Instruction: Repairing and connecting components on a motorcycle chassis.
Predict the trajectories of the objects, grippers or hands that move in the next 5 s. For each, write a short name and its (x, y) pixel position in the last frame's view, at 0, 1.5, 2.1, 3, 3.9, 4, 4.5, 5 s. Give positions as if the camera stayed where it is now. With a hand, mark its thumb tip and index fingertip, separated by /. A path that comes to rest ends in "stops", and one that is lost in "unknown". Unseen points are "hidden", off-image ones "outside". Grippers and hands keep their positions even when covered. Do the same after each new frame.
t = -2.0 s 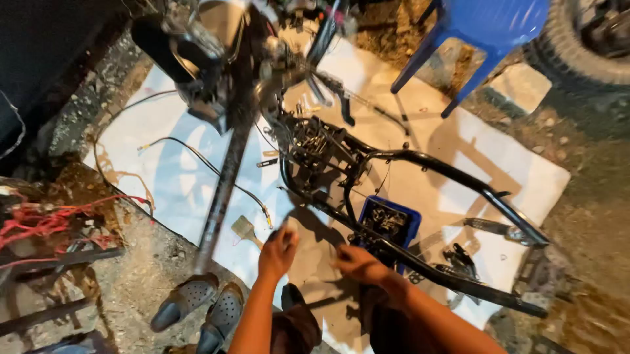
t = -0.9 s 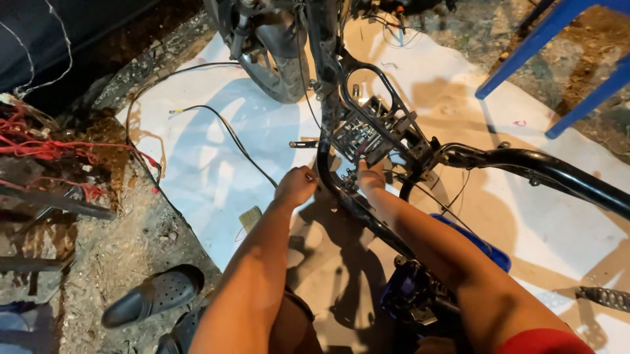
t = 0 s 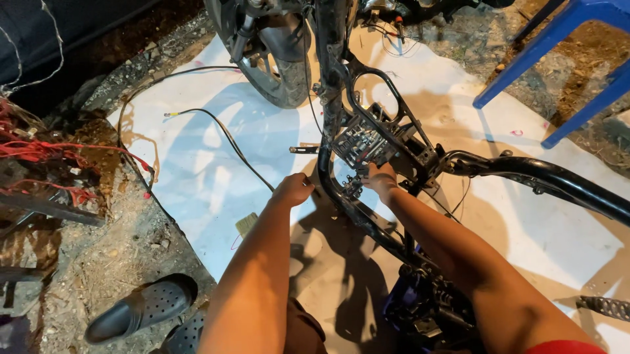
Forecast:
left hand: (313, 186)/(307, 183) (311, 183)/(306, 182) (319, 174)/(313, 172) (333, 179)/(330, 180) (346, 180)/(351, 164) (348, 174)/(348, 163) (353, 158)/(350, 151) (348, 157)/(349, 154)
right hand: (371, 162)/(378, 164) (362, 158)/(375, 167) (335, 178)/(342, 183) (372, 173)/(371, 161) (357, 203)/(356, 185) (354, 202)/(354, 183) (354, 206)/(359, 182) (354, 205)/(361, 187)

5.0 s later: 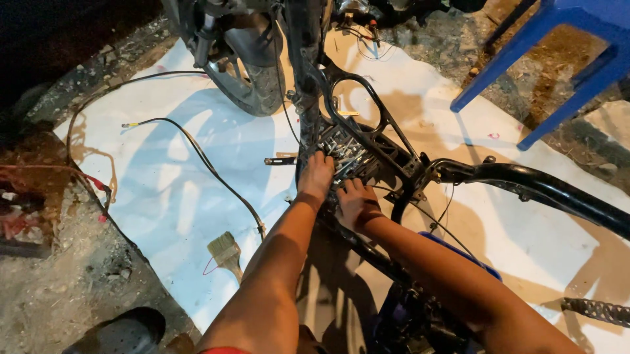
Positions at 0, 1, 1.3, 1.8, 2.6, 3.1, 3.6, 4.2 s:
metal ratchet wrench: hidden (334, 176) (349, 178) (345, 194) (325, 246) (321, 250) hidden hidden
left hand: (326, 166)/(327, 163) (324, 200)/(322, 207) (285, 219)/(285, 209) (286, 215)/(291, 207) (300, 185)/(296, 164) (306, 177)/(299, 164) (315, 192)/(327, 168) (316, 189)/(329, 166)
right hand: (338, 212)/(343, 194) (343, 157)/(334, 164) (345, 162)/(342, 160) (347, 164)/(331, 176) (326, 256)/(324, 243) (333, 255)/(323, 245) stops

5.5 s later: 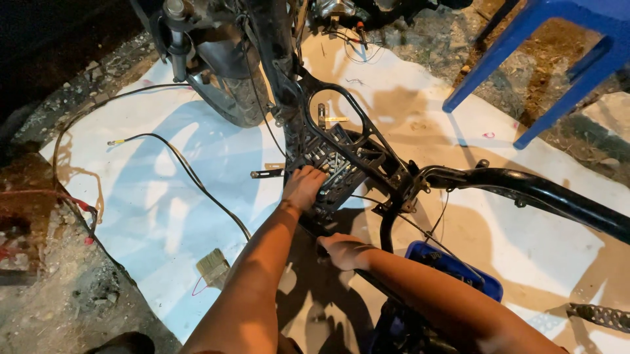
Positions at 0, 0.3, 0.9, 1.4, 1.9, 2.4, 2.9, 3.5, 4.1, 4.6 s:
metal ratchet wrench: hidden hidden (324, 225) (382, 163) (380, 153) (370, 151) (372, 152) (406, 154) (417, 169) (421, 172)
small chrome socket: hidden hidden (332, 173) (348, 168) (358, 152) (358, 149) (361, 149) (397, 161) hidden hidden
left hand: (314, 186)/(325, 177) (314, 187)/(322, 178) (328, 173)/(331, 167) (339, 170)/(351, 161) (358, 163)/(361, 146) (358, 155)/(356, 147) (366, 157)/(358, 149) (363, 165)/(358, 147) (368, 192)/(374, 175) (367, 192)/(374, 175)
right hand: (337, 252)/(324, 245) (329, 257)/(325, 247) (328, 227)/(320, 230) (388, 152)/(381, 153) (388, 140)/(378, 141) (378, 143)/(372, 145) (381, 143)/(374, 147) (416, 146)/(411, 149) (423, 167)/(424, 167) (426, 171)/(429, 183)

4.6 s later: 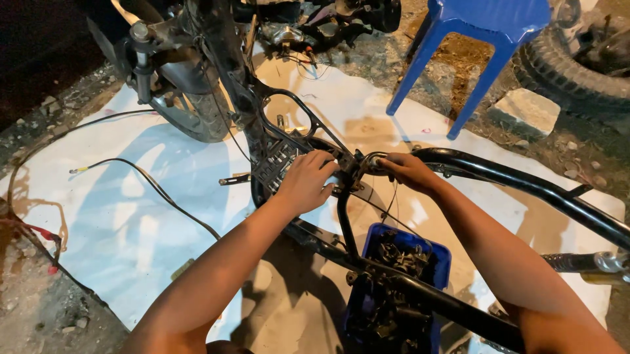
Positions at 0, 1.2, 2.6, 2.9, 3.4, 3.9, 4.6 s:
metal ratchet wrench: (378, 162) (376, 166) (367, 177) (369, 175) (368, 175) (369, 167) (368, 175)
left hand: (330, 186)/(335, 169) (323, 193)/(331, 172) (357, 173)/(356, 158) (359, 174)/(358, 157) (355, 174)/(358, 157) (361, 173)/(356, 155) (361, 176)/(356, 159)
right hand: (383, 161)/(387, 171) (380, 163)/(387, 164) (367, 192)/(370, 201) (375, 187)/(374, 189) (366, 190)/(367, 189) (383, 170)/(373, 169) (380, 186)/(382, 182)

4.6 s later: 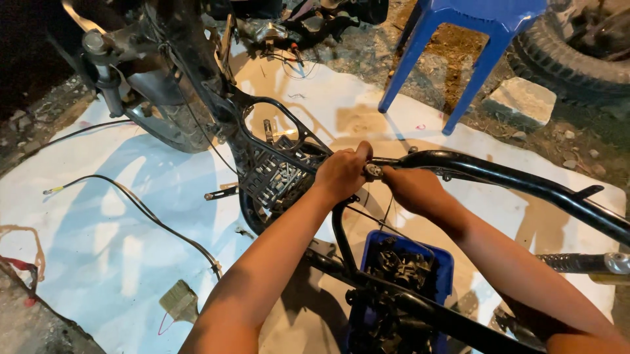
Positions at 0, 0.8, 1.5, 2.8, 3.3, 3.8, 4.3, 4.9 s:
metal ratchet wrench: (376, 172) (373, 169) (367, 169) (374, 164) (369, 163) (367, 171) (367, 157) (367, 161)
left hand: (369, 173)/(365, 156) (367, 174)/(367, 154) (357, 166)/(360, 151) (356, 168)/(364, 151) (359, 173)/(369, 144) (361, 170)/(358, 153) (355, 170)/(365, 145) (353, 175)/(366, 145)
right hand: (388, 183)/(390, 179) (388, 179)/(388, 176) (375, 185)/(378, 183) (389, 171)/(386, 169) (387, 170)/(378, 168) (373, 188)/(380, 188) (383, 163)/(375, 161) (384, 173)/(379, 173)

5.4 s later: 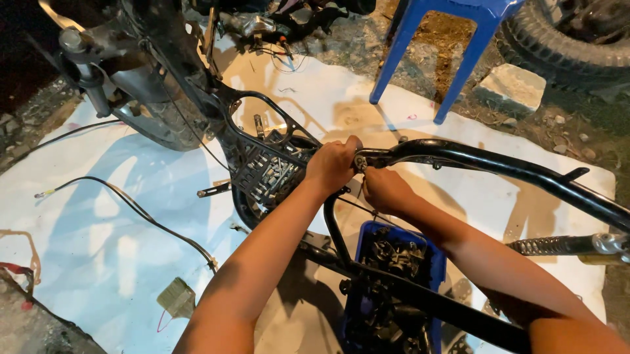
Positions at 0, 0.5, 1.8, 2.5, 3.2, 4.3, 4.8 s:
metal ratchet wrench: (362, 165) (358, 151) (367, 156) (368, 160) (374, 143) (381, 144) (369, 141)
left hand: (356, 163)/(355, 147) (347, 161)/(362, 136) (357, 158)/(361, 139) (356, 160)/(363, 143) (358, 159)/(378, 133) (366, 153)/(376, 128) (356, 145)/(361, 130)
right hand: (366, 184)/(372, 185) (374, 157)/(366, 151) (379, 173)/(380, 175) (373, 178)/(380, 182) (386, 155)/(383, 149) (390, 152)/(384, 146) (373, 148)/(371, 161)

